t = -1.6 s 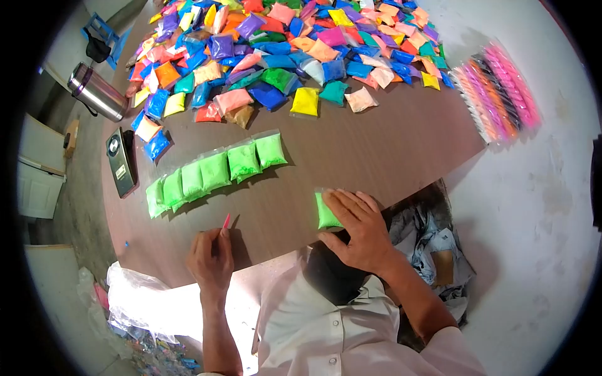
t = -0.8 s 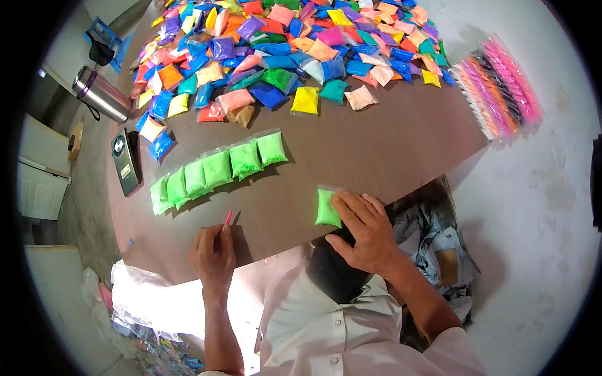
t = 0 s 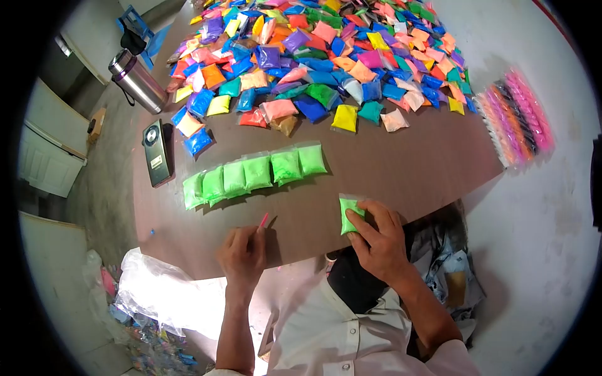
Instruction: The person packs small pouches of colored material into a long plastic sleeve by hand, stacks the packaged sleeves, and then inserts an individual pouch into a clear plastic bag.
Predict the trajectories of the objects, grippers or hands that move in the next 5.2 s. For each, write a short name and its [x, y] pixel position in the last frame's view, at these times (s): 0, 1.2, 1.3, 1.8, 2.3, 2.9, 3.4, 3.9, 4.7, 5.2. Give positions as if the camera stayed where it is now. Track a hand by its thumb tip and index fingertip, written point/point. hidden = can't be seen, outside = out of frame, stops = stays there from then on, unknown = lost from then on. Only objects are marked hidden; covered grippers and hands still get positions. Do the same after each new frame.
pink stick tool: [263, 222] [261, 223] [261, 224] [213, 231] [173, 236] stops
long clear plastic sleeve: hidden hidden hidden hidden hidden [130, 311] [153, 354] [311, 265] [370, 286] [374, 279]
light green pouch: [351, 215] [311, 160] stops
left hand: [259, 229]/[257, 232] [258, 231]/[255, 232] [258, 231]/[255, 232] [221, 233]/[220, 238] [127, 267]/[126, 263] [169, 315]/[164, 316] [122, 341]/[128, 342] [347, 322]/[354, 324] [348, 287]/[334, 267] [353, 267]/[343, 271]
right hand: [356, 234]/[352, 214] [329, 184]/[328, 160] [342, 196]/[341, 174] [358, 215]/[361, 202] [361, 213]/[363, 203] [361, 207]/[361, 199] [370, 200]/[368, 192] [361, 295]/[360, 252] [416, 268]/[391, 259] [428, 262]/[410, 264]

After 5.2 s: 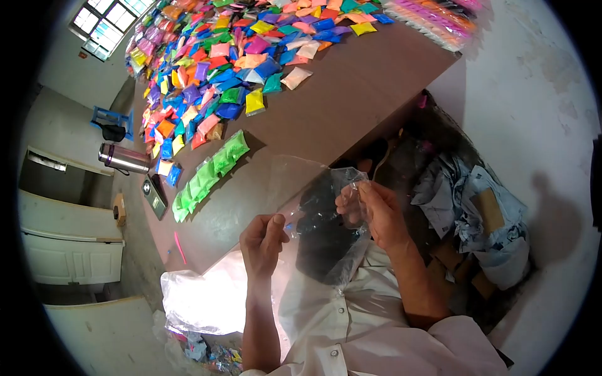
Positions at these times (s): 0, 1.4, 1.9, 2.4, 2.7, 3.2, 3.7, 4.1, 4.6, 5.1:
long clear plastic sleeve: [315, 221] [341, 205] [336, 206] [332, 210] [319, 192] [302, 166] [300, 130] [294, 123] [291, 105] [282, 99]
left hand: [278, 214]/[283, 222] [338, 277]/[333, 250] [334, 278]/[327, 251] [329, 279]/[326, 264] [333, 261]/[322, 237] [283, 125]/[286, 121] [282, 98]/[284, 98] [259, 89]/[261, 89] [269, 106]/[267, 104] [280, 141]/[272, 125]
right hand: [364, 183]/[344, 193] [370, 147]/[365, 144] [363, 140]/[356, 138] [356, 134]/[350, 144] [331, 108]/[334, 127] [287, 89]/[297, 102] [287, 74]/[291, 81] [296, 138]/[304, 94] [312, 139]/[312, 105] [313, 134]/[316, 101]

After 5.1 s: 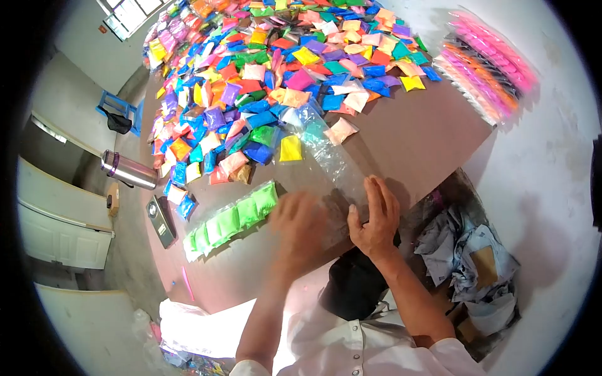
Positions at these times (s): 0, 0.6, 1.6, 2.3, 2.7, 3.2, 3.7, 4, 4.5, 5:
long clear plastic sleeve: [331, 164] [336, 166] [333, 166] [336, 164] [336, 167] [331, 178] [334, 174] stops
light green pouch: [264, 199] [264, 195] [352, 199] [360, 207] [359, 207] [354, 210] stops
light green pouch: [247, 211] hidden hidden hidden hidden hidden [247, 207] [299, 199] [350, 198] [353, 199]
left hand: [324, 213]/[319, 196] [266, 202]/[256, 182] [338, 212]/[339, 201] [344, 218]/[349, 209] [345, 217]/[349, 207] [270, 206]/[268, 195] [246, 211]/[244, 193] [289, 207]/[286, 197] [339, 208]/[342, 198] [340, 208]/[344, 198]
right hand: [356, 207]/[369, 178] [356, 208]/[370, 178] [354, 211]/[369, 182] [374, 199]/[373, 187] [371, 195]/[370, 185] stops

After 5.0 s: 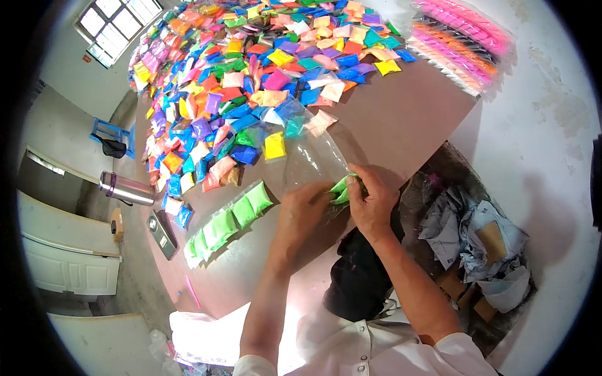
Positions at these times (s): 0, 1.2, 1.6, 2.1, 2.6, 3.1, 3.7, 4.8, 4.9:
long clear plastic sleeve: [315, 160] [320, 160] [317, 160] [314, 163] [313, 169] [312, 169] [312, 170] [310, 182] [310, 184]
light green pouch: [341, 197] [343, 198] [341, 197] [338, 207] [337, 207] [337, 207] [337, 207] [329, 218] [328, 219]
light green pouch: [340, 186] [338, 188] [338, 187] [333, 198] [333, 198] [332, 198] [332, 198] [323, 209] [324, 209]
light green pouch: [259, 197] [312, 177] [333, 176] [330, 186] [329, 189] [328, 189] [328, 188] [321, 199] [320, 199]
light green pouch: [243, 211] [243, 211] [243, 211] [243, 211] [246, 208] [248, 214] [324, 176] [317, 188] [317, 189]
left hand: [327, 196]/[329, 185] [309, 183]/[298, 175] [321, 186]/[322, 178] [314, 195]/[317, 184] [246, 202]/[242, 186] [243, 210]/[239, 197] [310, 186]/[308, 180] [274, 206]/[271, 195] [238, 208]/[232, 197]

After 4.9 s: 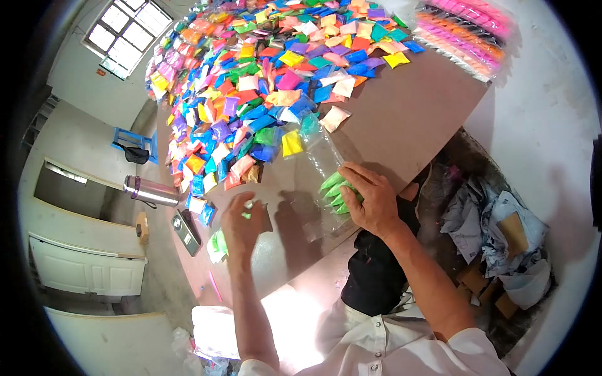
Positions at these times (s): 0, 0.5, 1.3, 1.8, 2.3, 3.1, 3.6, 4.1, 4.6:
long clear plastic sleeve: [324, 177] [324, 176] [325, 176] [315, 184] [316, 187] stops
light green pouch: [342, 210] [342, 209] [342, 209] [332, 221] stops
light green pouch: [338, 200] [337, 201] [337, 200] [327, 214] stops
light green pouch: [334, 191] [333, 191] [334, 190] [323, 203] stops
light green pouch: [331, 181] [331, 181] [332, 179] [321, 192] stops
light green pouch: [249, 217] [262, 207] [329, 169] [319, 183] stops
light green pouch: hidden hidden [247, 216] [247, 216] [247, 216] [253, 215] [288, 183] [315, 175] [312, 175]
left hand: [258, 203]/[252, 192] [257, 206]/[253, 193] [314, 181]/[315, 169] [304, 195]/[306, 186] [305, 195]/[308, 186] [253, 215]/[251, 202] [279, 188]/[272, 187] [305, 185]/[304, 180] [267, 205]/[263, 194]
right hand: [346, 189]/[344, 170] [344, 188]/[344, 170] [344, 190]/[347, 160] [333, 199]/[331, 172] stops

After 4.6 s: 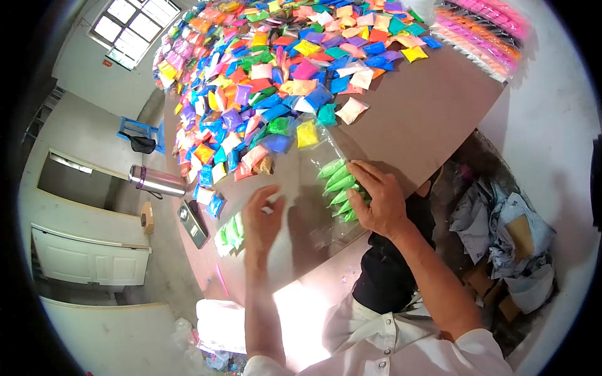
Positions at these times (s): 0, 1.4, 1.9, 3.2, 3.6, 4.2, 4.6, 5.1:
long clear plastic sleeve: [331, 183] [330, 180] [331, 180] [324, 201] stops
light green pouch: [350, 217] [349, 216] [353, 215] [352, 238] stops
light green pouch: [344, 209] [343, 209] [347, 206] [343, 231] stops
light green pouch: [340, 197] [340, 197] [342, 196] [335, 221] stops
light green pouch: [340, 185] [339, 185] [338, 186] [330, 211] stops
light green pouch: [337, 176] [336, 176] [337, 176] [327, 203] stops
light green pouch: [331, 168] [331, 167] [331, 167] [325, 195] stops
light green pouch: [241, 224] [323, 160] [327, 159] [322, 185] stops
light green pouch: [231, 233] [231, 233] [231, 233] hidden [230, 229] [308, 179] [314, 173] [314, 176]
left hand: [280, 198]/[277, 186] [311, 173]/[310, 163] [312, 175]/[314, 164] [227, 226]/[224, 218] [230, 224]/[226, 214] [293, 187]/[292, 180] [302, 185]/[302, 177] [258, 199]/[255, 190]
right hand: [352, 192]/[351, 167] [351, 191]/[352, 166] [353, 177]/[353, 154] [336, 194]/[330, 172] [338, 193]/[332, 171] [336, 193]/[333, 167] stops

